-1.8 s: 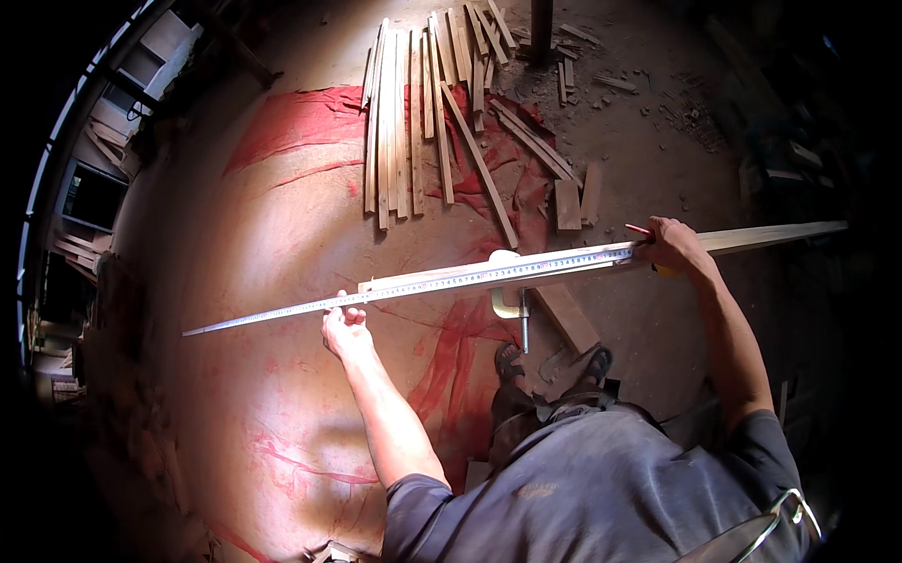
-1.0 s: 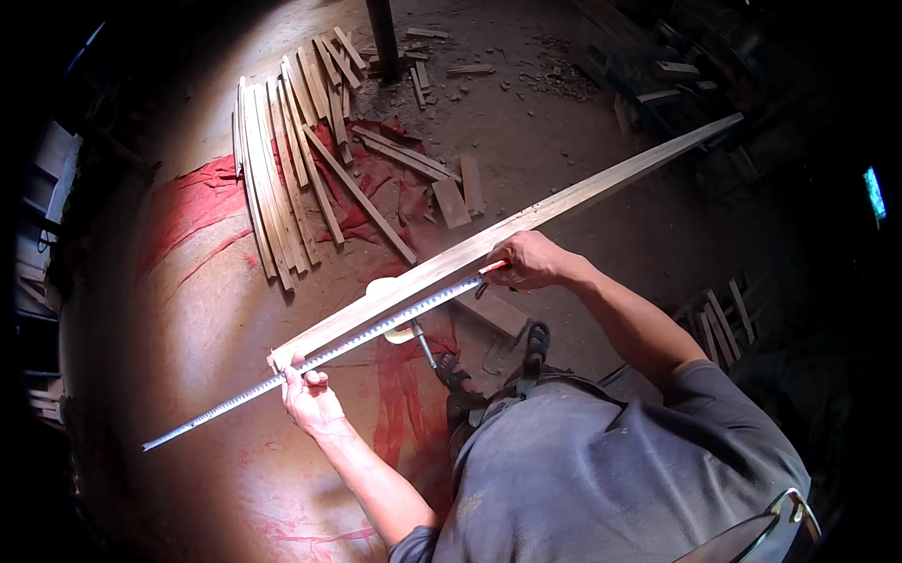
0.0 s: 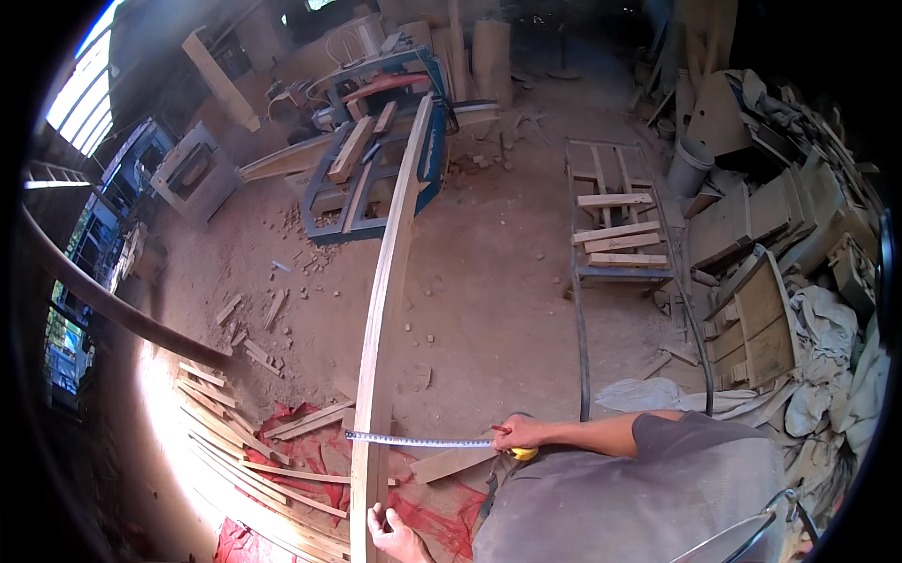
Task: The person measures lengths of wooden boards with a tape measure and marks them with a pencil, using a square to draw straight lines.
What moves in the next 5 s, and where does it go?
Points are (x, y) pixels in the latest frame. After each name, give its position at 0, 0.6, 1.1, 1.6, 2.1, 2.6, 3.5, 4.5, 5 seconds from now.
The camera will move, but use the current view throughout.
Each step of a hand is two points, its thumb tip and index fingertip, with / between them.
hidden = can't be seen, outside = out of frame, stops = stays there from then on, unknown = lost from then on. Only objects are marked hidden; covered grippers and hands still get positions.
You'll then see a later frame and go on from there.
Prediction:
yellow tape measure: (444, 443) (481, 363) (489, 364) (457, 332) (435, 340) (428, 338) (424, 344) (414, 313) (391, 313)
red pencil: (500, 428) (536, 367) (543, 367) (499, 361) (453, 367) (449, 364) (447, 362) (433, 340) (414, 348)
long pale wooden board: (383, 310) (384, 287) (378, 299) (392, 311) (395, 330) (400, 344) (410, 406) (387, 373) (396, 294)
left hand: (393, 511)/(376, 506) (377, 495)/(339, 481) (371, 492)/(338, 474) (403, 509)/(392, 492) (415, 525)/(418, 510) (416, 528)/(420, 517) (411, 529)/(412, 514) (368, 515)/(350, 504) (375, 526)/(365, 520)
right hand: (494, 448)/(504, 451) (525, 381)/(529, 389) (534, 379)/(539, 389) (482, 372)/(482, 384) (432, 375)/(425, 386) (428, 374)/(422, 386) (428, 367)/(422, 379) (413, 355)/(405, 365) (396, 363)/(391, 371)

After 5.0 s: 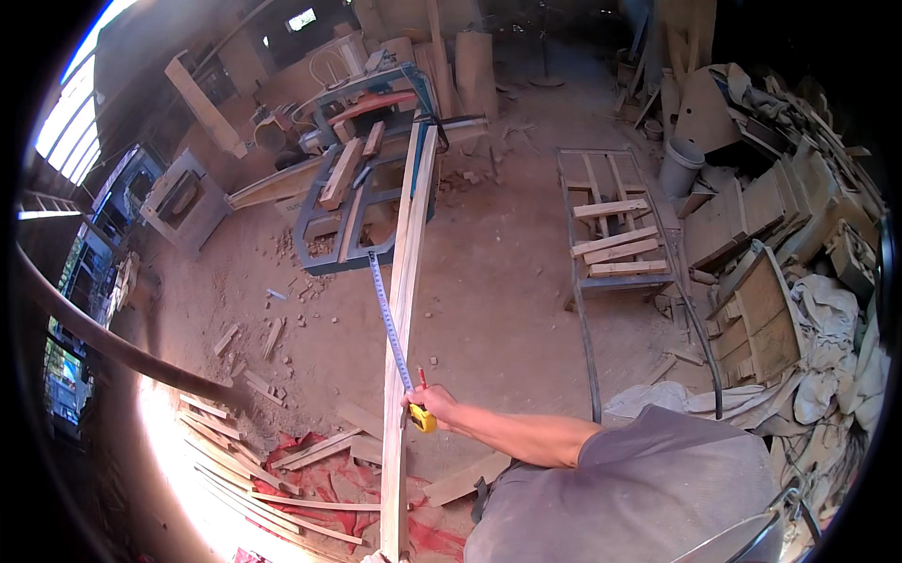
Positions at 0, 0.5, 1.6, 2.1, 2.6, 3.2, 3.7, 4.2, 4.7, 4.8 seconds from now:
yellow tape measure: (396, 345) (357, 352) (379, 521) outside outside (393, 540) (379, 503) (388, 514) (400, 513) (400, 513)
red pencil: (423, 379) (397, 382) (412, 481) outside outside (377, 413) (356, 395) (352, 463) (359, 462) (360, 462)
long pale wooden board: (399, 324) (391, 333) (387, 554) (376, 505) stops
left hand: (398, 557)/(387, 553) (397, 556)/(384, 551) outside outside outside (405, 505)/(374, 504) (414, 419)/(379, 412) (408, 406)/(375, 403) (414, 400)/(380, 400) (415, 400)/(382, 400)
right hand: (405, 396)/(401, 403) (391, 397)/(391, 405) (418, 488)/(426, 484) outside outside (379, 403)/(381, 396) (356, 390)/(358, 380) (345, 488)/(364, 485) (365, 491)/(370, 485) (367, 491)/(371, 486)

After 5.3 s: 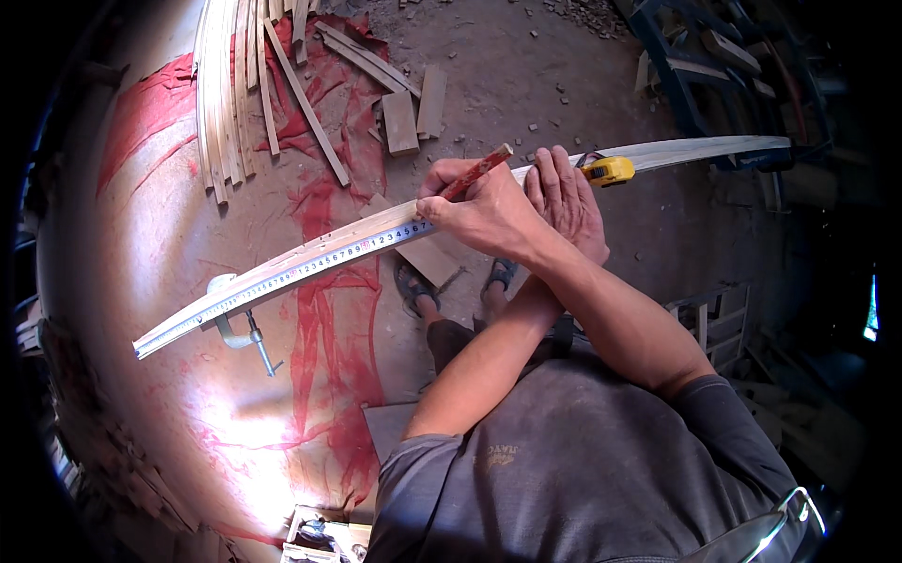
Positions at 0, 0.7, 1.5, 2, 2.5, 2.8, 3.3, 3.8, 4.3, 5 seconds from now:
yellow tape measure: (381, 241) (379, 240) (388, 235) (387, 231) (343, 249) (324, 252) (271, 274) (338, 244) (342, 238) (328, 239)
red pencil: (471, 176) (468, 175) (555, 191) (631, 169) (631, 165) (631, 163) (615, 177) (591, 188) (586, 186) (583, 183)
long pale wooden board: (399, 218) (399, 218) (399, 218) (399, 218) (399, 218) (399, 218) (399, 218) (399, 218) (419, 221) (415, 222)
left hand: (585, 214)/(568, 167) (585, 214)/(568, 167) (586, 199)/(574, 158) (584, 207)/(573, 168) (573, 240)/(559, 195) (316, 278)/(300, 270) (153, 343)/(147, 352) (142, 345)/(140, 348) (142, 350)/(142, 349) (150, 349)/(149, 357)
right hand: (422, 207)/(432, 206) (426, 203)/(434, 202) (522, 176)/(510, 165) (597, 172)/(598, 150) (603, 170)/(603, 156) (606, 165)/(608, 152) (603, 171)/(599, 158) (583, 173)/(574, 165) (576, 172)/(572, 163) (576, 172)/(570, 167)

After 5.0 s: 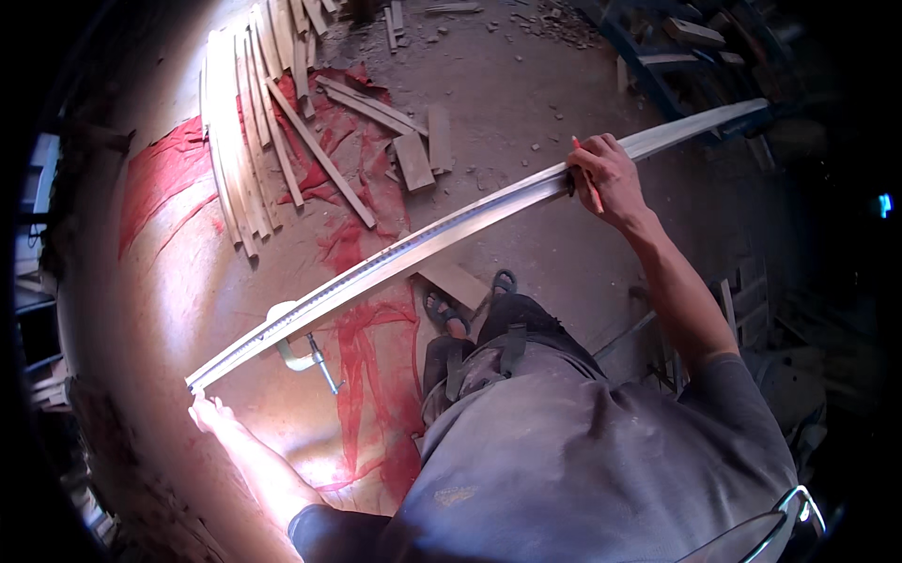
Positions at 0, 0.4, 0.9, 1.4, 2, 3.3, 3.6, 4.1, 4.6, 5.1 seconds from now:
yellow tape measure: (381, 259) (348, 279) (308, 299) (308, 304) (259, 335) (257, 345) (260, 347) stops
red pencil: (588, 177) (560, 181) (482, 216) (473, 222) (475, 219) hidden hidden hidden hidden hidden
long pale wooden board: (458, 229) (418, 249) (417, 256) (417, 263) (419, 265) (469, 248) stops
left hand: (199, 389)/(199, 396) (215, 383)/(219, 386) (217, 377)/(219, 386) (205, 376)/(202, 372) (206, 376)/(209, 373) (201, 386)/(204, 378) (203, 378)/(202, 371) (202, 379)/(205, 379) stops
right hand: (580, 170)/(575, 166) (549, 171)/(545, 170) (469, 214)/(462, 210) (459, 216)/(455, 212) (460, 217)/(456, 213) (448, 221)/(458, 223) (451, 223)/(462, 225) (455, 225)/(468, 225) stops

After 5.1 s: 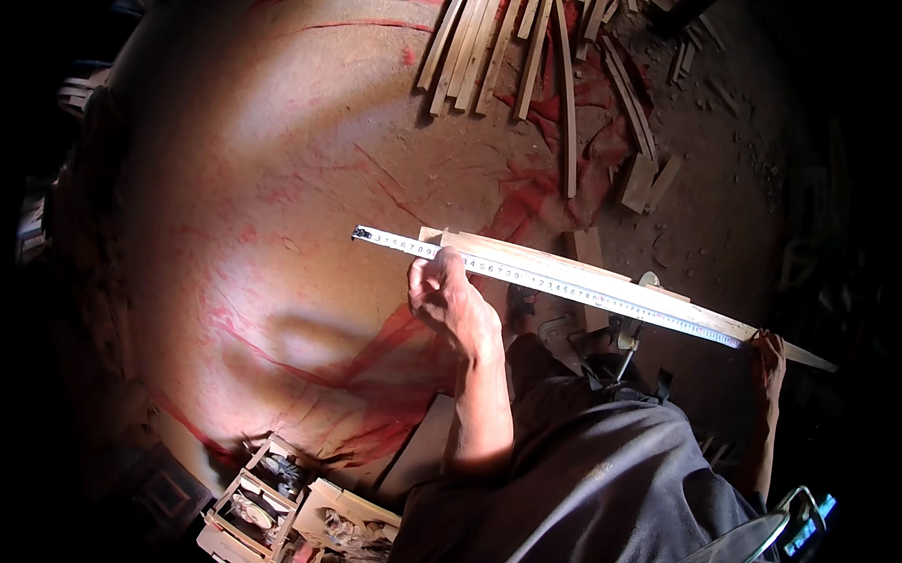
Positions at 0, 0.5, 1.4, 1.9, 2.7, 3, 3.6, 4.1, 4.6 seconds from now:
yellow tape measure: (561, 289) (567, 291) (673, 323) (664, 310) (661, 298) (661, 297) (683, 334) (764, 379) (803, 389)
red pencil: hidden hidden (768, 368) (759, 359) (754, 357) (754, 355) (734, 382) (741, 435) (797, 415)
left hand: (444, 250)/(446, 263) (440, 250)/(425, 241) (375, 230)/(365, 225) (373, 235)/(363, 230) (410, 211)/(402, 205) (434, 205)/(425, 200) (655, 196)/(650, 189) (783, 354)/(779, 357) (805, 387)/(800, 390)
right hand: (759, 343)/(757, 347) (756, 347)/(755, 345) (768, 360)/(771, 357) (763, 349)/(768, 345) (765, 346)/(767, 339) (763, 346)/(765, 338) (740, 373)/(741, 371) (747, 424)/(746, 424) (804, 403)/(802, 400)

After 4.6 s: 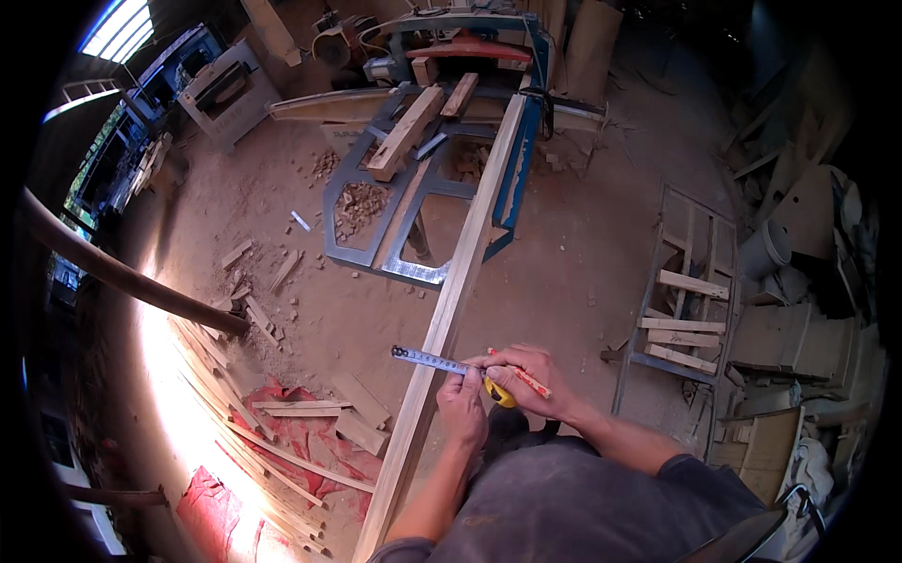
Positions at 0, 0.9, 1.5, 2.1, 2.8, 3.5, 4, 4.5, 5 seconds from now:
yellow tape measure: (472, 376) (408, 278) (382, 235) (382, 235) (382, 235) hidden hidden hidden hidden
red pencil: (524, 376) (435, 166) (439, 179) (433, 430) (425, 562) outside outside outside outside
steel try square: (430, 145) (413, 152) (408, 167) (385, 479) outside (330, 561) stops
left hand: (469, 368)/(486, 361) (399, 243)/(382, 235) (402, 252)/(374, 240) (434, 433)/(381, 453) outside outside outside stops
right hand: (496, 374)/(494, 368) (432, 164)/(428, 160) (431, 177)/(430, 173) (426, 454)/(427, 444) outside outside outside outside outside

